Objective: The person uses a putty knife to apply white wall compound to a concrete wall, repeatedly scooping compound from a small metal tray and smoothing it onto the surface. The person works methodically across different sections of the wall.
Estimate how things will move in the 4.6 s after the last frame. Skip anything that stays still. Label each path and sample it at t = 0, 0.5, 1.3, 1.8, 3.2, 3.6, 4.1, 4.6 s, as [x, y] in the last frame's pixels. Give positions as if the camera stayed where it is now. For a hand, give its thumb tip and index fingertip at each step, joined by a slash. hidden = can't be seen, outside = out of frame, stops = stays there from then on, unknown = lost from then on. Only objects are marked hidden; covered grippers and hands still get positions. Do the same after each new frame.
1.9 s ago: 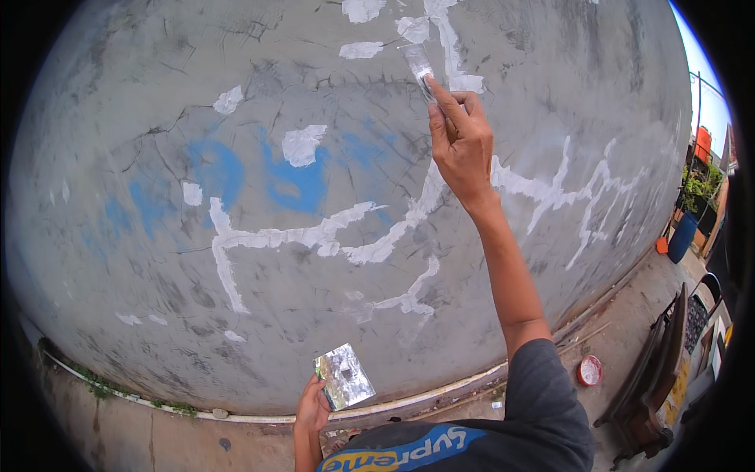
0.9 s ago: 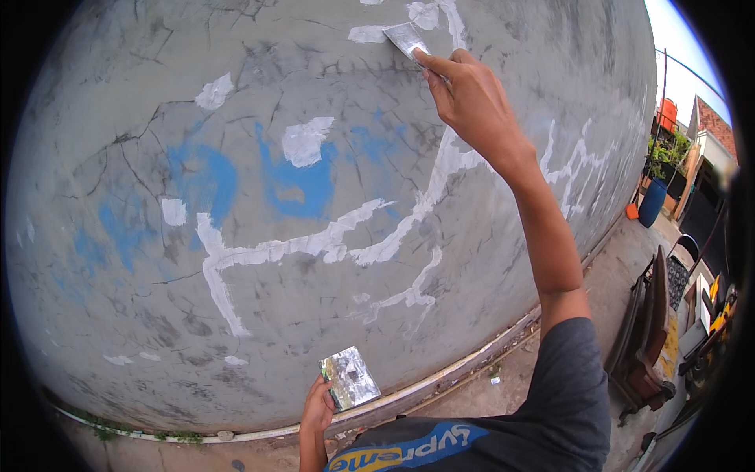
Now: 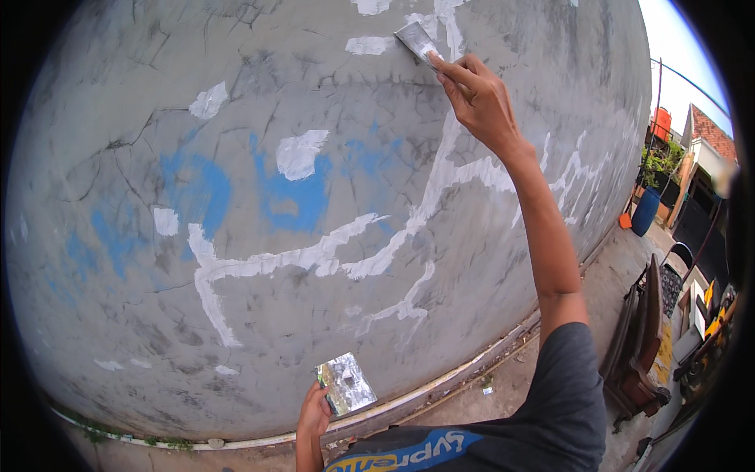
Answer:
narrow putty knife with yellow handle: [427, 52] [427, 38] [425, 71] [435, 42] [301, 152] [288, 127] [263, 138] [197, 132]
compound-smeared rectangular metal tray: [346, 385] [352, 380] [350, 378] [352, 380] [320, 394] [308, 395] [287, 404] [291, 407]
left hand: [325, 389]/[331, 376] [330, 386]/[336, 373] [331, 383]/[337, 370] [332, 382]/[339, 369] [301, 398]/[307, 386] [288, 399]/[295, 386] [269, 406]/[275, 393] [271, 409]/[278, 396]
right hand: [442, 81]/[429, 59] [449, 60]/[437, 41] [450, 91]/[437, 71] [453, 68]/[440, 47] [319, 190]/[309, 156] [302, 172]/[290, 136] [277, 188]/[267, 150] [213, 179]/[191, 136]

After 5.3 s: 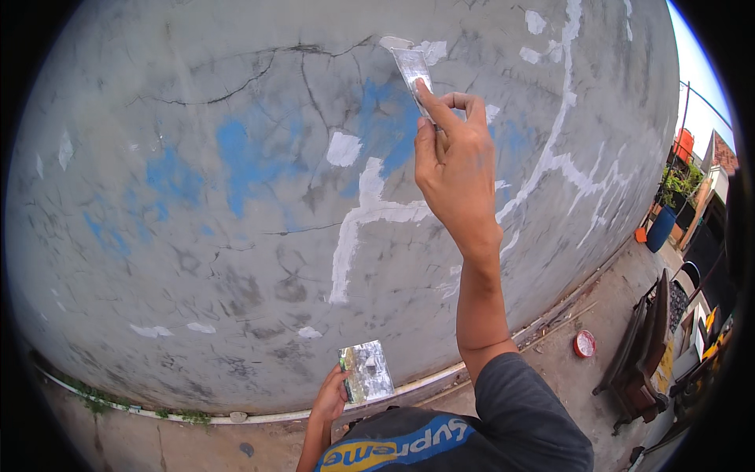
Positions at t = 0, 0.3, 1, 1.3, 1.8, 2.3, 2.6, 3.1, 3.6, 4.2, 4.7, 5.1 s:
narrow putty knife with yellow handle: [418, 80] [417, 90] [421, 66] [388, 55] [399, 38] [387, 35] [370, 65] [394, 105] [390, 93] [360, 68] [359, 48] [366, 102]
right hand: [424, 121]/[415, 85] [426, 133]/[417, 98] [435, 125]/[425, 79] [387, 111]/[380, 67] [418, 89]/[406, 53] [416, 89]/[398, 56] [406, 117]/[380, 84] [424, 153]/[397, 113] [428, 131]/[398, 100] [389, 123]/[360, 85] [393, 103]/[369, 69] [406, 137]/[382, 107]

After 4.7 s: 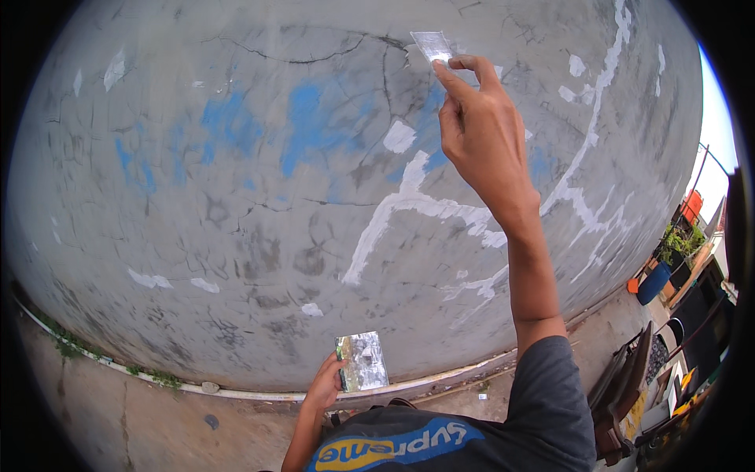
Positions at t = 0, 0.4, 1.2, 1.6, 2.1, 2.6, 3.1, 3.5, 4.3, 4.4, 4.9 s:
narrow putty knife with yellow handle: [436, 55] [432, 102] [428, 98] [470, 81] [429, 105] [458, 225] [518, 318] [506, 327] [382, 247] [383, 243] [375, 233]
compound-smeared rectangular metal tray: [361, 362] [359, 362] [368, 365] [370, 363] [359, 366] [318, 382] [272, 401] [259, 391] [246, 359] [246, 356] [257, 358]
left hand: [343, 362]/[349, 349] [342, 363]/[349, 350] [352, 364]/[358, 350] [352, 363]/[358, 350] [343, 366]/[349, 352] [305, 384]/[307, 371] [258, 406]/[252, 389] [241, 398]/[236, 376] [226, 346]/[243, 334] [226, 343]/[244, 332] [237, 344]/[254, 335]
right hand: [455, 109]/[440, 75] [459, 139]/[444, 110] [449, 139]/[433, 112] [485, 118]/[473, 93] [429, 162]/[429, 119] [464, 247]/[461, 215] [519, 319]/[519, 297] [506, 332]/[504, 312] [371, 271]/[382, 250] [371, 267]/[382, 246] [367, 257]/[375, 234]

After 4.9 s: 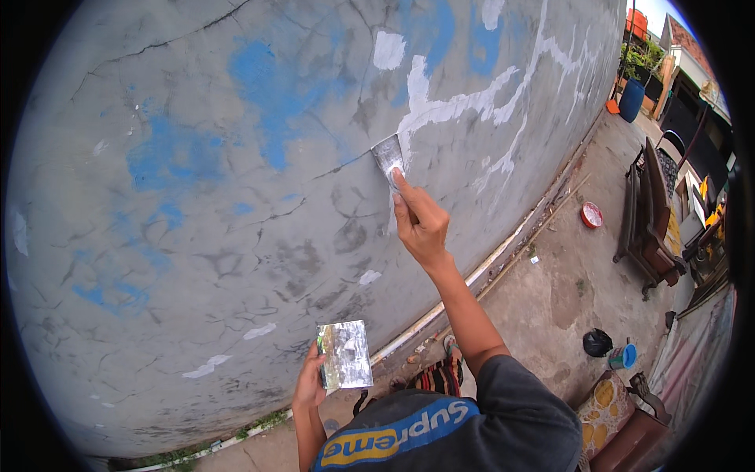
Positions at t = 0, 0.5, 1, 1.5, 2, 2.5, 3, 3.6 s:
narrow putty knife with yellow handle: [393, 168] [399, 166] [404, 159] [395, 166] [403, 167] [394, 178] [375, 185] [393, 179]
left hand: [321, 356]/[327, 335] [331, 357]/[337, 334] [331, 361]/[336, 338] [332, 358]/[338, 335] stops
right hand: [396, 196]/[396, 169] [411, 202]/[404, 173] [418, 197]/[411, 166] [398, 196]/[396, 171] [412, 202]/[407, 173] [403, 211]/[395, 182] [378, 220]/[377, 191] [401, 222]/[399, 187]

